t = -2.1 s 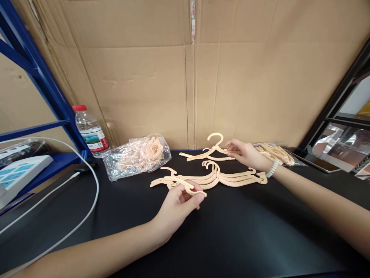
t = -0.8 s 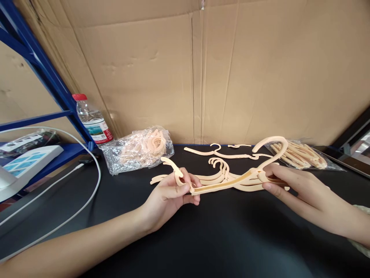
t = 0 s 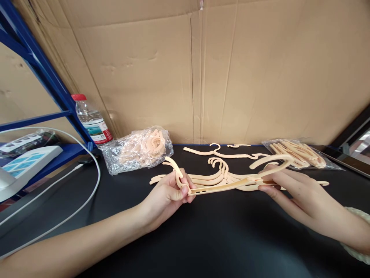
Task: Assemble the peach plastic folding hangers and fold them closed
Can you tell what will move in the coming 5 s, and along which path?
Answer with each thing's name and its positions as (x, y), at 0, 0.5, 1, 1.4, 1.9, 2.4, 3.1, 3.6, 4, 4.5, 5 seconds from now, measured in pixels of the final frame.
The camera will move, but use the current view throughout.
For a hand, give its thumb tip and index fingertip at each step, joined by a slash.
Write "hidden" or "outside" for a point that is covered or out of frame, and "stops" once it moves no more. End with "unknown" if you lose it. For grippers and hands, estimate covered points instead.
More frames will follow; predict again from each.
peach plastic folding hanger: (252, 178) (248, 179) (247, 161) (252, 152) (230, 179) (230, 185) (229, 181) stops
peach hanger end piece: (178, 173) (174, 171) (171, 176) (178, 155) (160, 205) (165, 188) (166, 185) (168, 184) stops
left hand: (197, 188)/(188, 189) (195, 187)/(183, 187) (196, 181)/(186, 183) (206, 202)/(205, 222) (212, 239)/(220, 223) (210, 231)/(217, 216) (208, 229)/(218, 213) stops
right hand: (263, 188)/(262, 190) (262, 190)/(259, 192) (259, 184)/(259, 185) (261, 173)/(261, 177) (248, 193)/(248, 199) (249, 193)/(251, 200) (249, 188)/(237, 177) stops

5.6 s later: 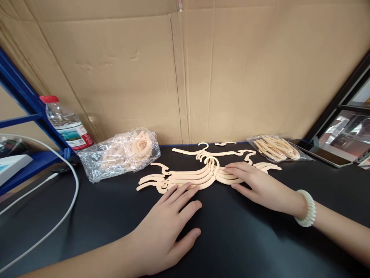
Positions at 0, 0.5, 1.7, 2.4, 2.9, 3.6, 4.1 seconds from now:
peach hanger end piece: (224, 144) (224, 144) (224, 144) (224, 144) (224, 144) (224, 144) (220, 136)
left hand: (194, 229)/(204, 210) (194, 229)/(204, 210) (194, 228)/(204, 210) (193, 228)/(204, 209) (191, 229)/(206, 213) (187, 230)/(206, 218) (189, 231)/(207, 219)
right hand: (234, 183)/(224, 173) (234, 183)/(224, 172) (234, 183)/(224, 172) (234, 183)/(223, 172) (235, 162)/(227, 155) (217, 146)/(216, 142) (218, 140)/(216, 141)

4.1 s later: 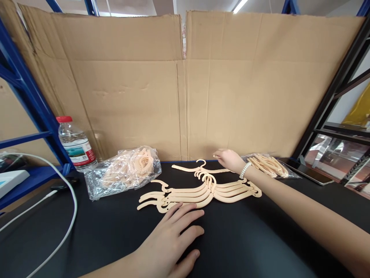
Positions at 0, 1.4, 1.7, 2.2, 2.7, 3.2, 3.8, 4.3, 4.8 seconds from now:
peach plastic folding hanger: (200, 168) (201, 169) (201, 165) (222, 160) (232, 174) (231, 180) (229, 186) (224, 187) (222, 179)
peach hanger end piece: (217, 157) (168, 212) (162, 206) (163, 198) (162, 183) (162, 184) (164, 188) (162, 188) (154, 194)
left hand: (190, 250)/(207, 237) (186, 206)/(183, 216) (182, 204)/(180, 208) (183, 203)/(182, 205) (178, 192)/(175, 196) (178, 195)/(176, 198) (181, 202)/(175, 206) (179, 207)/(171, 205) (178, 197)/(169, 202)
right hand: (215, 158)/(214, 158) (216, 171)/(215, 171) (216, 167)/(216, 169) (237, 176)/(234, 171) (241, 186)/(242, 187) (241, 189)/(241, 188) (240, 192)/(240, 191) (239, 198)/(236, 195) (237, 197)/(233, 190)

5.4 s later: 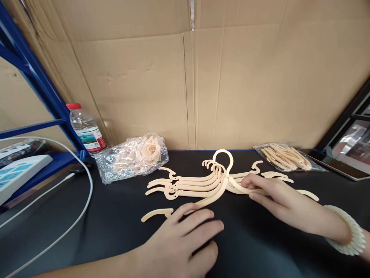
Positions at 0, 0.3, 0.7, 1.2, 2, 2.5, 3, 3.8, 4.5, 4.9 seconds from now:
peach plastic folding hanger: (223, 185) (223, 185) (223, 185) (224, 182) (218, 170) (213, 167) stops
peach hanger end piece: (164, 191) (164, 191) (164, 191) (167, 185) (168, 172) (166, 169) stops
peach plastic folding hanger: (227, 178) (225, 187) (225, 189) (224, 186) (217, 173) (213, 170) (213, 170) (213, 170) (213, 170) (217, 174)
peach hanger end piece: (164, 212) (165, 185) (165, 191) (166, 188) (167, 174) (165, 173) (165, 173) (165, 173) (165, 173) (166, 176)
peach plastic folding hanger: (221, 181) (221, 181) (221, 181) (222, 178) (217, 168) (213, 164) stops
peach plastic folding hanger: (219, 178) (219, 178) (219, 178) (220, 174) (216, 165) (212, 161) stops
peach plastic folding hanger: (217, 175) (217, 175) (217, 175) (219, 171) (215, 161) (211, 159) stops
left hand: (203, 261)/(221, 263) (199, 253)/(217, 234) (198, 251)/(217, 228) (202, 248)/(218, 228) (199, 216)/(207, 204) (194, 207)/(202, 201) (194, 209)/(202, 206) (192, 205)/(201, 199) (190, 204)/(200, 198) (190, 202)/(200, 199)
right hand: (251, 192)/(244, 192) (250, 195)/(253, 203) (251, 192)/(250, 198) (235, 197)/(229, 172) (223, 182)/(223, 163) (228, 179)/(222, 166) (227, 197)/(215, 190) (229, 198)/(216, 189) (242, 181)/(233, 178) (237, 180)/(240, 185)

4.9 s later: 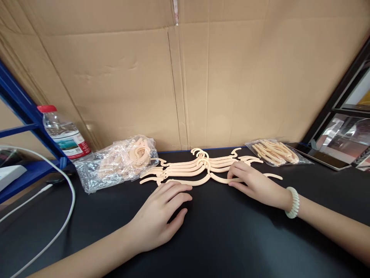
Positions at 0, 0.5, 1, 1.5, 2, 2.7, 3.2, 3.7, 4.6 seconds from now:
peach plastic folding hanger: (210, 175) (233, 143) (221, 161) (201, 158) (204, 163) (202, 162) (199, 170) (217, 229) (206, 230)
peach hanger end piece: (157, 180) (169, 160) (166, 171) (169, 181) (170, 182) (167, 179) (157, 177) (181, 192) (194, 198)
left hand: (182, 207)/(193, 202) (172, 193)/(177, 193) (180, 194)/(174, 163) (175, 182)/(180, 177) (175, 183)/(180, 179) (173, 179)/(174, 173) (171, 176)/(163, 186) (191, 194)/(188, 200) (195, 199)/(194, 192)
right hand: (230, 179)/(233, 184) (246, 158)/(254, 162) (238, 173)/(248, 177) (237, 171)/(235, 172) (261, 160)/(248, 158) (237, 171)/(228, 164) (240, 175)/(236, 168) (225, 190)/(231, 187) (226, 246)/(197, 211)

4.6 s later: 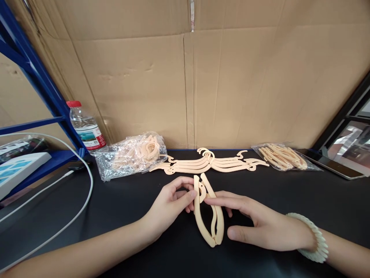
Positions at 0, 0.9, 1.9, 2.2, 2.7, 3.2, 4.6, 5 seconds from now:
peach plastic folding hanger: (210, 166) (210, 166) (210, 166) (210, 166) (210, 166) (210, 166) (234, 141) (232, 144)
peach hanger end piece: (165, 168) (165, 168) (165, 168) (165, 168) (165, 168) (165, 168) (177, 151) (168, 163)
peach plastic folding hanger: (210, 220) (208, 220) (203, 213) (202, 207) stops
left hand: (201, 191)/(200, 186) (200, 193)/(197, 188) (206, 237)/(210, 207) (203, 225)/(209, 201) (192, 198)/(199, 193) (192, 198)/(199, 193) (183, 190)/(190, 189) (179, 179)/(180, 174)
right hand: (228, 235)/(203, 201) (230, 256)/(204, 201) (227, 222)/(208, 206) (227, 218)/(209, 197) (230, 206)/(214, 194) (230, 206)/(214, 194) (250, 157)/(249, 157) (250, 161)/(246, 159)

